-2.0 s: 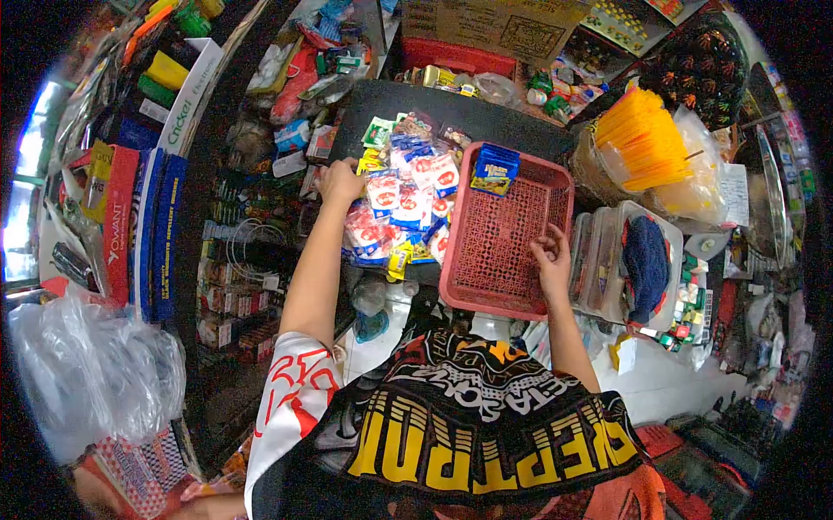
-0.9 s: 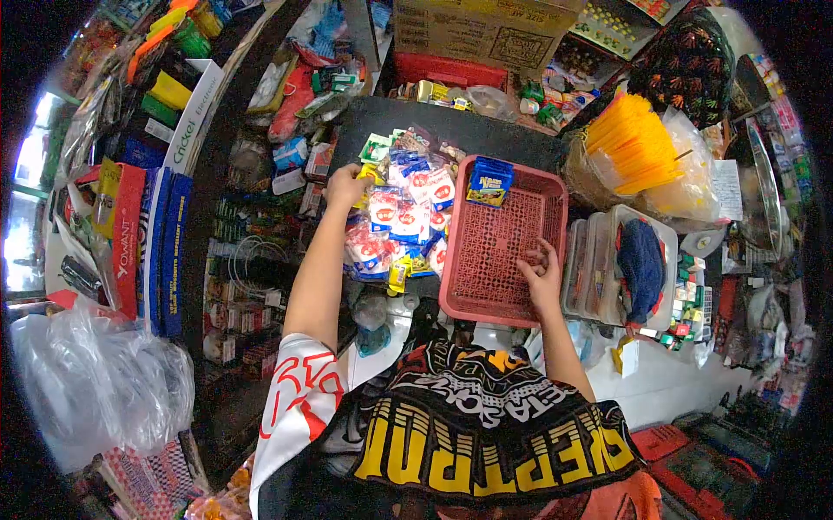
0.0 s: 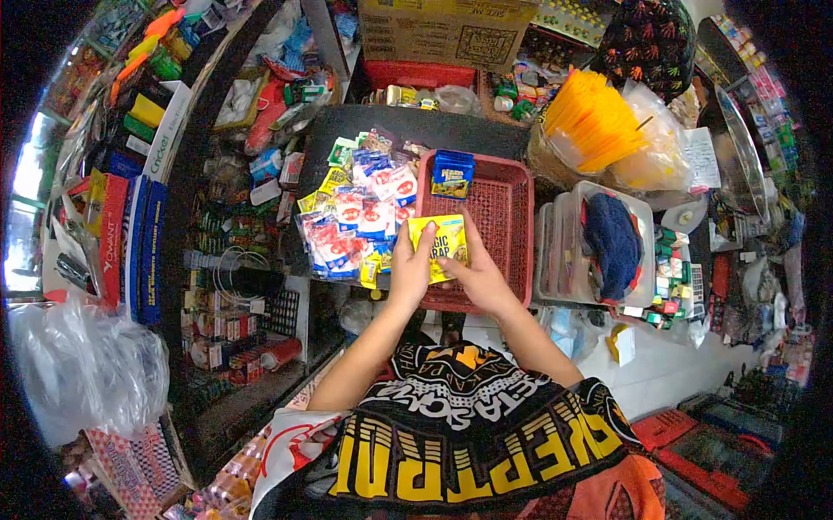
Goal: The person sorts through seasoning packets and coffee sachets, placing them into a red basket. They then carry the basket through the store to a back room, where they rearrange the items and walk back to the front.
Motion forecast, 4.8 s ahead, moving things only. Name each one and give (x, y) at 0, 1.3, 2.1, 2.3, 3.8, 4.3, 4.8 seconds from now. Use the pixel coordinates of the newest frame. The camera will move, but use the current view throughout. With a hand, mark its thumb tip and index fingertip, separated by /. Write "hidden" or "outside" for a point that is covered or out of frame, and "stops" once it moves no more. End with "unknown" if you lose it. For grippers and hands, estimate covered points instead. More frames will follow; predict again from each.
yellow Magic Sarap seasoning packet: (439, 244) (449, 198) (451, 185) stops
left hand: (431, 226)/(428, 222) (467, 230)/(455, 216) (464, 205)/(441, 193) (464, 205)/(443, 194) (333, 265)/(301, 262) (337, 248)/(311, 240) (328, 202)/(313, 190)
right hand: (441, 261)/(461, 210) (454, 209)/(461, 194) (457, 200)/(472, 178) (453, 200)/(473, 174) (422, 252)/(432, 223) (434, 259)/(441, 233) (452, 256)/(455, 236)

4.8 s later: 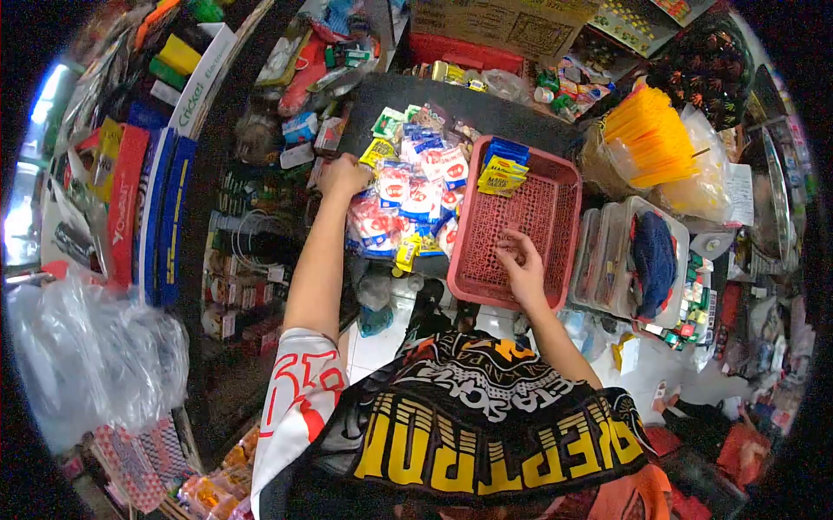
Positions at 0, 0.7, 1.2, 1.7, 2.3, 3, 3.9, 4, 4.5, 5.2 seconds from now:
yellow Magic Sarap seasoning packet: (347, 163) (340, 146) (498, 206) (508, 202) (502, 179) stops
yellow Magic Sarap seasoning packet: (377, 153) (377, 153) (377, 153) (377, 153) (377, 153) (377, 153) (376, 148) (364, 140) (493, 222) (528, 242)
left hand: (370, 176)/(353, 161) (328, 137)/(322, 139) (475, 212)/(466, 206) (468, 215)/(467, 207) (449, 221)/(449, 214) (376, 165)/(358, 150) (360, 163)/(357, 153) (350, 153)/(345, 146) (461, 232)/(466, 209) (330, 177)/(324, 174)
right hand: (499, 252)/(505, 231) (500, 239)/(506, 222) (494, 227)/(493, 220) (519, 213)/(525, 200) (502, 193)/(521, 184) (513, 241)/(518, 231) (509, 247)/(516, 233) (510, 247)/(516, 234) (520, 211)/(488, 204) (544, 237)/(528, 232)

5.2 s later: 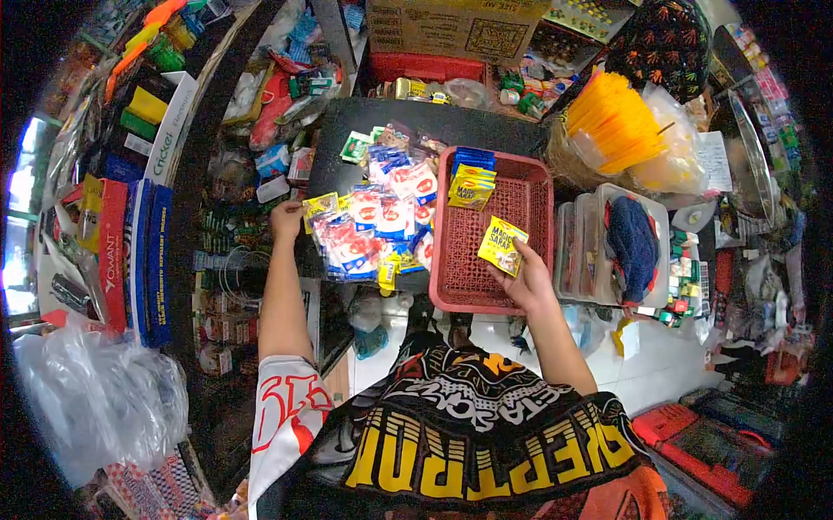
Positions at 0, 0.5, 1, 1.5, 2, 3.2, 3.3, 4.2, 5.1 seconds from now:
yellow Magic Sarap seasoning packet: (502, 246) (501, 249) (500, 267) (486, 202) (486, 190) hidden hidden hidden hidden
yellow Magic Sarap seasoning packet: (320, 209) (447, 236) (495, 237) (477, 209) (481, 199) (470, 196) stops
bunch of red, white and blue seasoning packets: (348, 244) (348, 244) (348, 244) (348, 244) (348, 244) (348, 244) (348, 244) (335, 234) (491, 270)
left hand: (305, 206)/(299, 205) (444, 208)/(446, 198) (492, 245)/(494, 199) (469, 214)/(472, 199) (467, 203)/(477, 179) (355, 247)/(321, 246) (356, 246)/(322, 246) (349, 244)/(329, 243) (477, 256)/(473, 234)
right hand: (517, 239)/(502, 236) (520, 234)/(497, 231) (492, 262)/(493, 231) (473, 221)/(482, 209) (475, 213)/(490, 196) (494, 246)/(507, 225) (492, 248)/(507, 225) (489, 251)/(516, 222) (500, 298)/(487, 267)

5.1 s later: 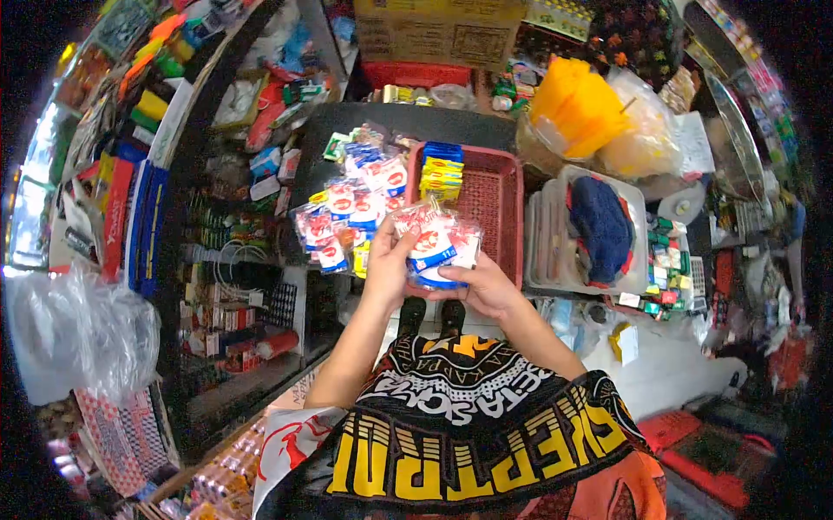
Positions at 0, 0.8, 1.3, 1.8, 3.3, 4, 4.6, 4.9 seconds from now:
bunch of red, white and blue seasoning packets: (437, 244) (460, 248) (474, 241) (487, 249) (479, 176) (481, 171) stops
left hand: (419, 229)/(419, 210) (452, 250)/(448, 201) (460, 247)/(447, 213) (457, 249)/(481, 241) (454, 212)/(444, 209) (450, 195)/(450, 199) (454, 210)/(447, 209) (453, 207)/(451, 208)
right hand: (444, 270)/(434, 242) (490, 234)/(457, 229) (469, 240)/(464, 232) (464, 266)/(489, 198) (482, 182)/(497, 171) (473, 188)/(518, 164) (474, 183)/(509, 154) (473, 186)/(504, 151)

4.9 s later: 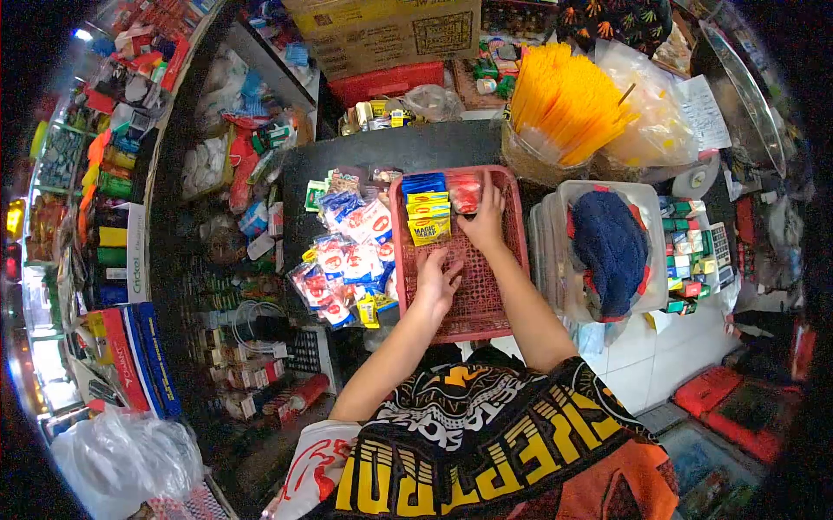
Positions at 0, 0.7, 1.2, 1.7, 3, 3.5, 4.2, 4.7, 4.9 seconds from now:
bunch of red, white and blue seasoning packets: (466, 192) (469, 191) (465, 194) (473, 191) (475, 193) (480, 194) (486, 197) (325, 289) (286, 282)
left hand: (444, 249)/(444, 247) (436, 252)/(438, 249) (444, 238)/(428, 217) (464, 195)/(454, 184) (473, 202)/(458, 197) (471, 200)/(471, 185) (323, 329)/(316, 321) (327, 302)/(322, 290) (287, 283)/(284, 278)
right hand: (464, 214)/(490, 170) (467, 211)/(502, 180) (472, 222)/(487, 199) (471, 219)/(480, 209) (472, 220)/(481, 205) (460, 208)/(491, 180) (463, 201)/(484, 184) (328, 327)/(341, 287) (332, 298)/(334, 255)

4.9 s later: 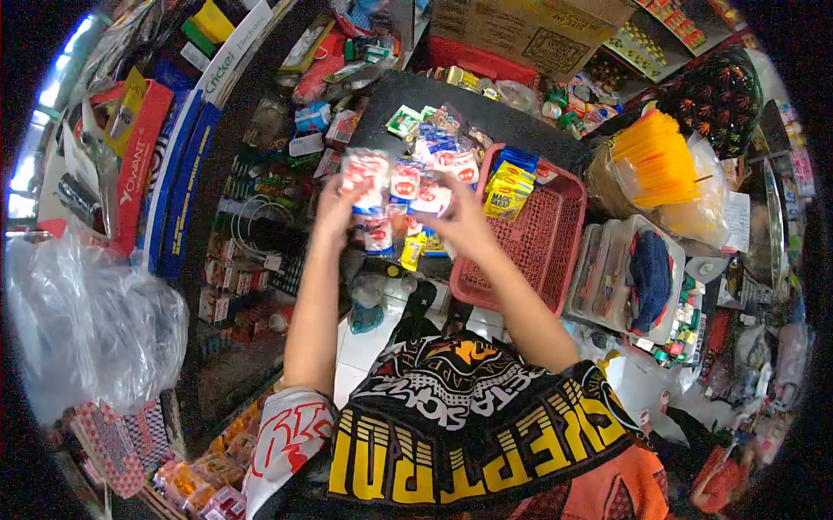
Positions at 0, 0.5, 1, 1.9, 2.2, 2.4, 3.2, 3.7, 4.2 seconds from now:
bunch of red, white and blue seasoning packets: (366, 181) (382, 149) stops
small clear red-printed packet: (431, 199) (547, 170) (515, 122) hidden hidden hidden hidden hidden hidden
brown MX3 coffee sachet: hidden hidden hidden (449, 95) (493, 143) (521, 184) (562, 214) (577, 248) (568, 251)
brown MX3 coffee sachet: hidden hidden hidden hidden hidden (483, 140) (483, 140) (482, 136) (532, 132)
left hand: (370, 182)/(357, 178) (387, 153)/(367, 138) (451, 126)/(435, 75) (399, 184)/(380, 157) (433, 160)/(442, 147) (491, 202)/(489, 169) (519, 209)/(513, 209) (468, 142)/(461, 127) (509, 116)/(507, 108)
right hand: (420, 216)/(438, 176) (548, 179)/(558, 163) (529, 120)/(533, 113) (469, 97)/(468, 85) (530, 147)/(523, 146) (570, 176)/(571, 183) (569, 224)/(564, 209) (582, 256)/(578, 240) (576, 259)/(568, 246)

